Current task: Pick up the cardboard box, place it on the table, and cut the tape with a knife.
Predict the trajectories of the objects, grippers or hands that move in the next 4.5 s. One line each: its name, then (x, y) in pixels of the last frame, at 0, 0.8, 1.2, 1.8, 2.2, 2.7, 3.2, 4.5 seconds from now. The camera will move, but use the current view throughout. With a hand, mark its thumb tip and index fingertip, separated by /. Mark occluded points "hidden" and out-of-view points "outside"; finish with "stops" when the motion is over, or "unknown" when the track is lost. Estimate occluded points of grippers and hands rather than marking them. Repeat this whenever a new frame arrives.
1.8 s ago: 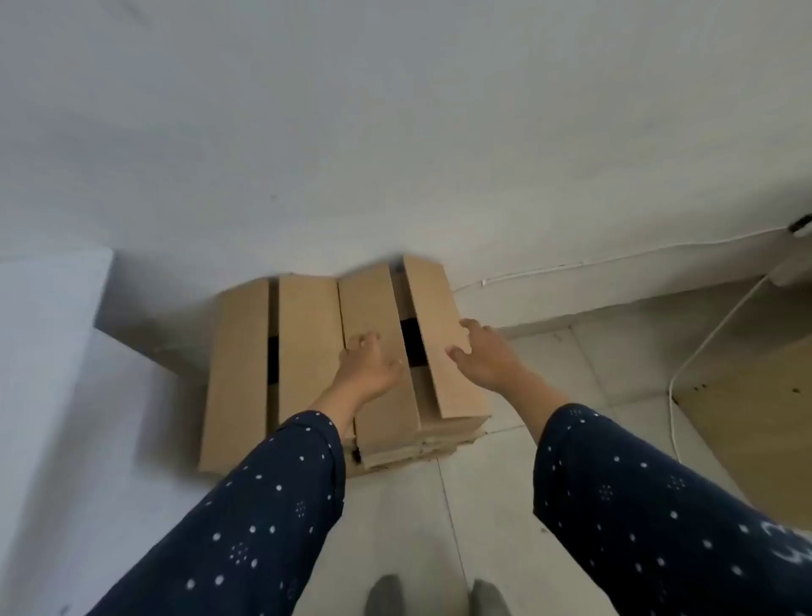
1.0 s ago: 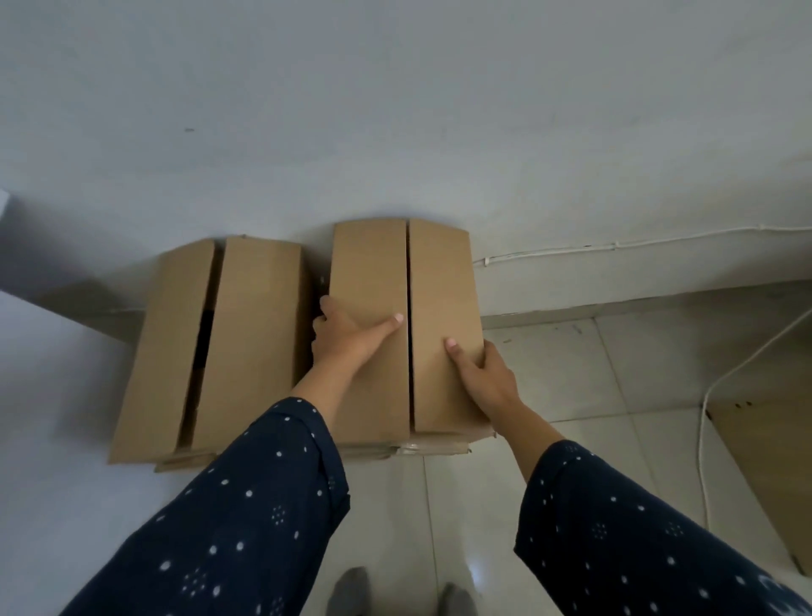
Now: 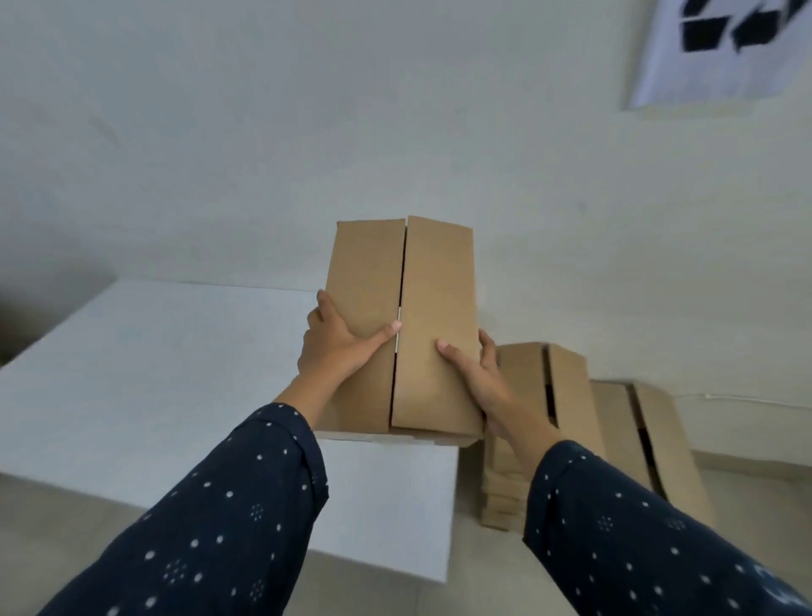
brown cardboard box: (400, 330) (238, 329) (222, 338) (156, 319) (155, 324) (212, 323) (250, 307) (243, 325)
blue utility knife: (349, 354) (349, 354) (349, 354) (349, 354) (349, 354) (349, 354) (349, 354) (265, 275)
left hand: (400, 320)/(318, 287) (230, 318)/(197, 306) (220, 325)/(226, 313) (147, 287)/(164, 286) (142, 293)/(153, 291) (186, 282)/(200, 308) (233, 282)/(237, 269) (232, 305)/(239, 289)
right hand: (439, 345)/(472, 330) (253, 326)/(296, 320) (220, 327)/(274, 325) (139, 302)/(171, 286) (142, 325)/(152, 310) (199, 324)/(258, 308) (266, 314)/(310, 333) (263, 272)/(265, 279)

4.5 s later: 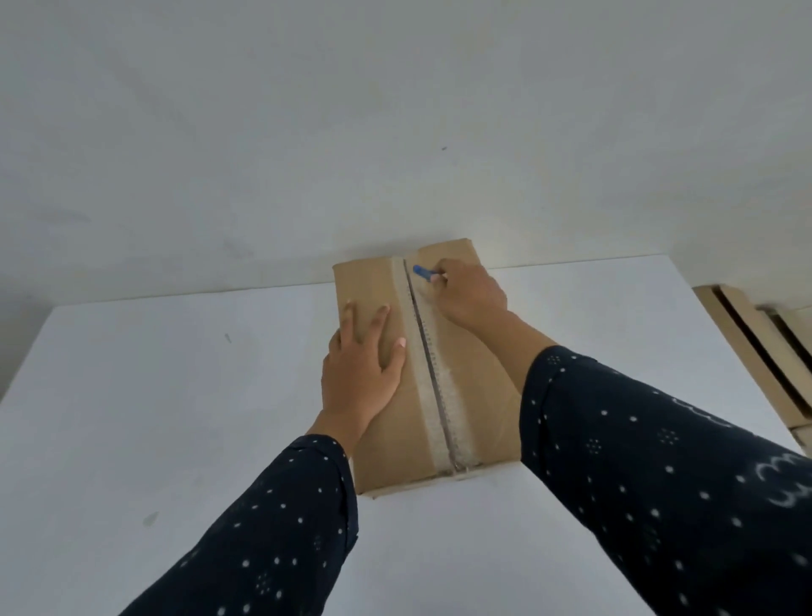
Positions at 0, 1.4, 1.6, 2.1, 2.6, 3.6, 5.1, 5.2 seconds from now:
brown cardboard box: (425, 368) (425, 368) (428, 369) (430, 378) (432, 383) (437, 380) stops
blue utility knife: (428, 273) (417, 272) (421, 289) (431, 332) (459, 405) (503, 482) (494, 492) (500, 491)
left hand: (399, 340)/(384, 306) (407, 346)/(372, 306) (404, 344)/(379, 310) (405, 354)/(390, 319) (421, 391)/(413, 349) stops
right hand: (440, 272)/(434, 281) (435, 289)/(428, 292) (431, 301)/(429, 305) (440, 343)/(439, 341) (468, 421)/(472, 423) (504, 500)/(485, 492) (508, 515)/(486, 508) (512, 511)/(492, 505)

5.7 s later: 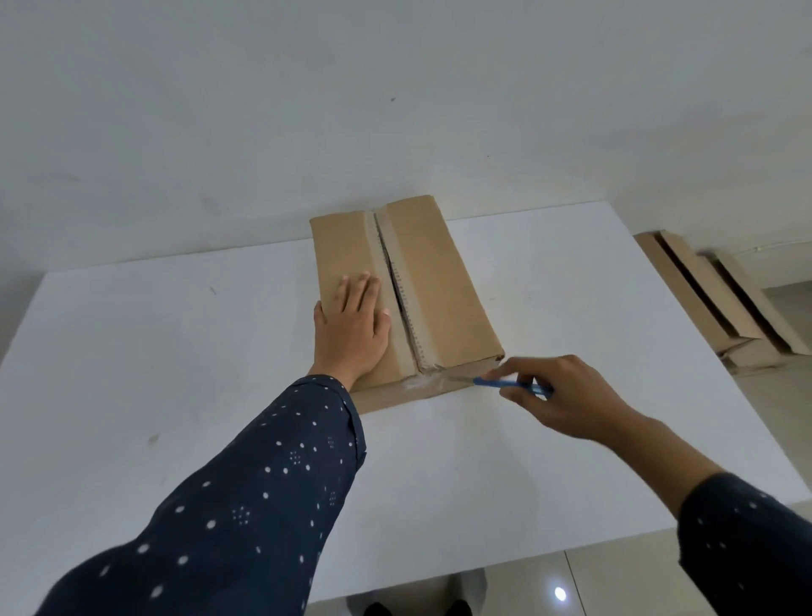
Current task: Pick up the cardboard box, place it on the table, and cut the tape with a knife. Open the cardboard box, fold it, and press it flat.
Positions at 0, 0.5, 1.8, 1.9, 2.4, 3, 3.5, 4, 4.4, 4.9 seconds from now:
brown cardboard box: (401, 300) (380, 324) (358, 328) (358, 329) (357, 329) (357, 329) (354, 328) (356, 327) (355, 310) (345, 330)
blue utility knife: (505, 384) (450, 324) (488, 296) (489, 295) (484, 292) (501, 325) (540, 327) (541, 334) (542, 341) (543, 348)
left hand: (383, 309)/(376, 279) (384, 275)/(339, 255) (424, 311)/(403, 286) (422, 313)/(403, 287) (420, 307)/(403, 282) (419, 307)/(404, 282) (429, 312)/(417, 286) (459, 368)/(423, 312) (349, 371)/(363, 318) (351, 326)/(316, 294)
right hand: (501, 388)/(488, 376) (451, 337)/(453, 345) (496, 301)/(482, 313) (497, 301)/(483, 315) (493, 292)/(476, 301) (508, 323)/(492, 336) (547, 353)/(544, 321) (440, 278)/(430, 240) (401, 315)/(417, 258) (366, 348)/(418, 308)

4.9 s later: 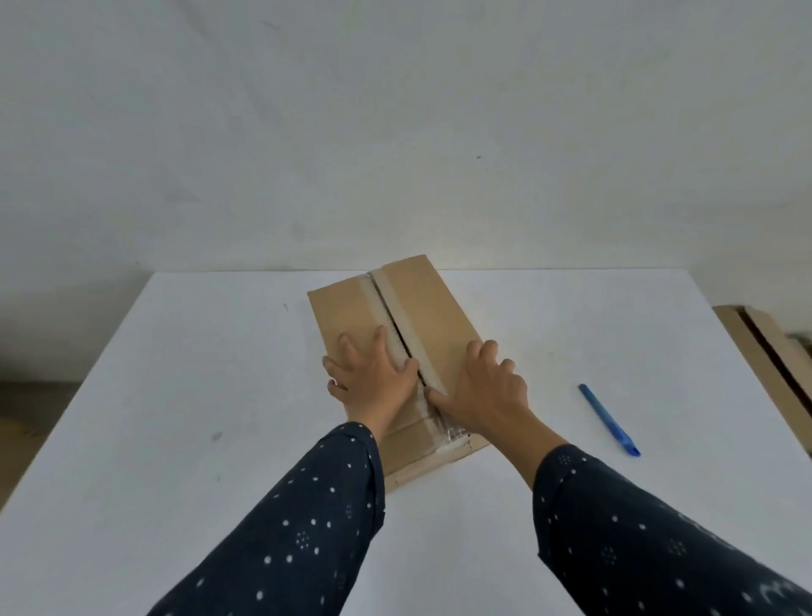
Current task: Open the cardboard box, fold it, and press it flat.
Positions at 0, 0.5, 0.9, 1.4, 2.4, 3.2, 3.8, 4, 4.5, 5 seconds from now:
brown cardboard box: (406, 366) (411, 363) (421, 370) (420, 368) (417, 388) (413, 386) (403, 338) (431, 333) (432, 328) (430, 341)
left hand: (412, 362)/(383, 326) (422, 354)/(385, 317) (358, 331)/(340, 305) (303, 386)/(280, 350) (359, 262)/(354, 261) (307, 293)/(277, 303) (419, 97)/(391, 135) (390, 176)/(362, 173) (347, 271)/(338, 280) (392, 232)/(398, 245)
right hand: (425, 386)/(479, 354) (434, 377)/(469, 353) (493, 325)/(491, 309) (525, 375)/(506, 338) (496, 476)/(478, 358) (439, 405)/(465, 320) (419, 231)/(387, 202) (497, 239)/(474, 214) (521, 235)/(522, 178) (415, 255)/(455, 175)

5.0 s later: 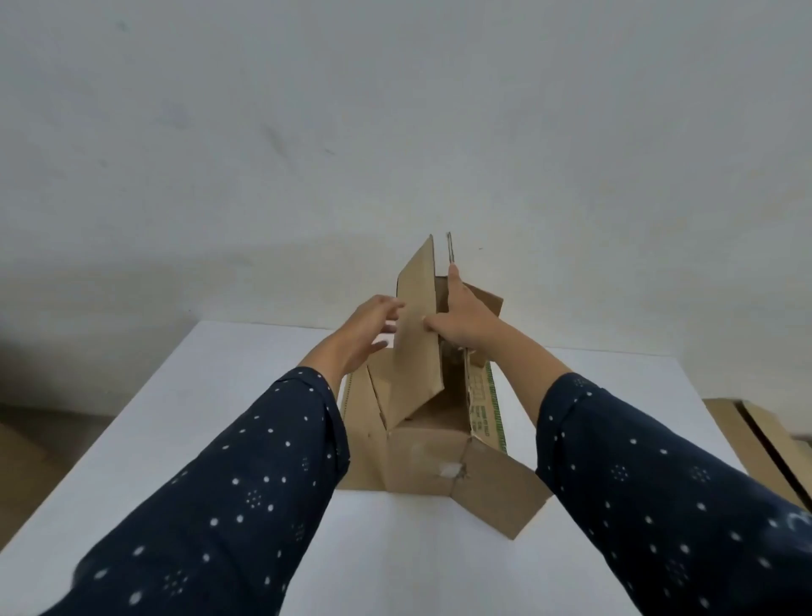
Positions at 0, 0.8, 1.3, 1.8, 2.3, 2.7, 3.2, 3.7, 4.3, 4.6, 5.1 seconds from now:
brown cardboard box: (425, 394) (397, 422) (394, 400) (412, 393) (409, 398) (401, 461) (403, 500) (410, 478) (412, 497) (414, 511) (414, 512)
left hand: (401, 302)/(406, 312) (395, 344)/(409, 409) (366, 279)/(358, 321) (430, 268)/(403, 279) (432, 275)/(411, 294) (422, 322)/(419, 344) (350, 425)/(363, 423) (401, 429)/(387, 403) (395, 448)/(387, 420) (405, 488)/(390, 452) (377, 485)/(347, 456)
right hand: (417, 321)/(454, 263) (429, 349)/(434, 282) (434, 363)/(433, 289) (461, 300)/(468, 301) (416, 286)/(427, 287) (417, 323)/(421, 341) (464, 429)/(454, 402) (421, 433)/(424, 403) (435, 467)/(440, 435) (443, 501)/(449, 465) (457, 494)/(482, 467)

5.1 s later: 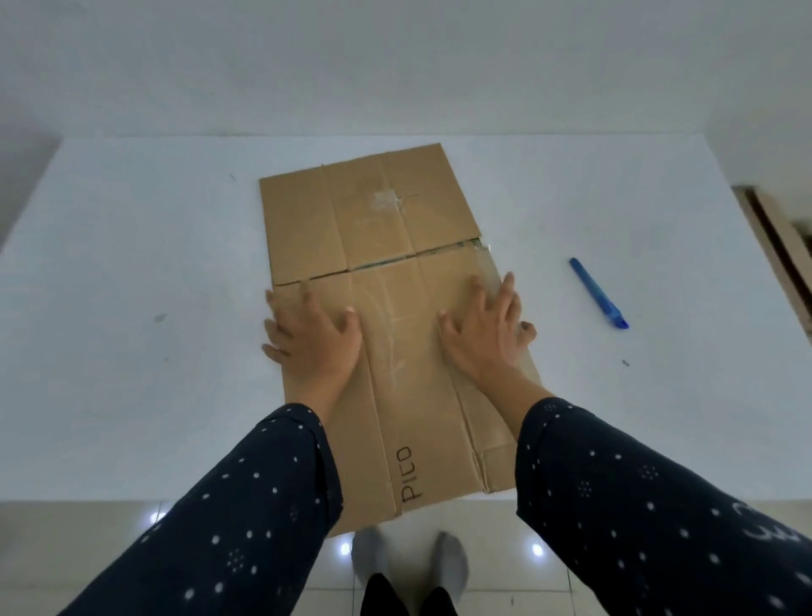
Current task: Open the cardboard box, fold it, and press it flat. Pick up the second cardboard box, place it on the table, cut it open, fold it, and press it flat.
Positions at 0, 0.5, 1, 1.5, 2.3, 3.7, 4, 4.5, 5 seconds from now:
brown cardboard box: (396, 333) (371, 339) (213, 323) (196, 322) (148, 270) stops
brown cardboard box: (777, 248) (777, 248) (777, 248) (777, 248) (777, 248) (753, 274) (763, 269) outside (726, 138)
left hand: (349, 314)/(307, 287) (247, 298)/(240, 290) (15, 260)/(36, 242) (53, 301)/(57, 276) (481, 282)/(480, 231) (752, 286)/(687, 278) (773, 282)/(700, 278) outside (726, 158)/(613, 148)
right hand: (445, 312)/(473, 281) (433, 307)/(456, 282) (230, 294)/(259, 270) (211, 304)/(237, 267) (618, 321)/(627, 250) (811, 290)/outside outside outside outside

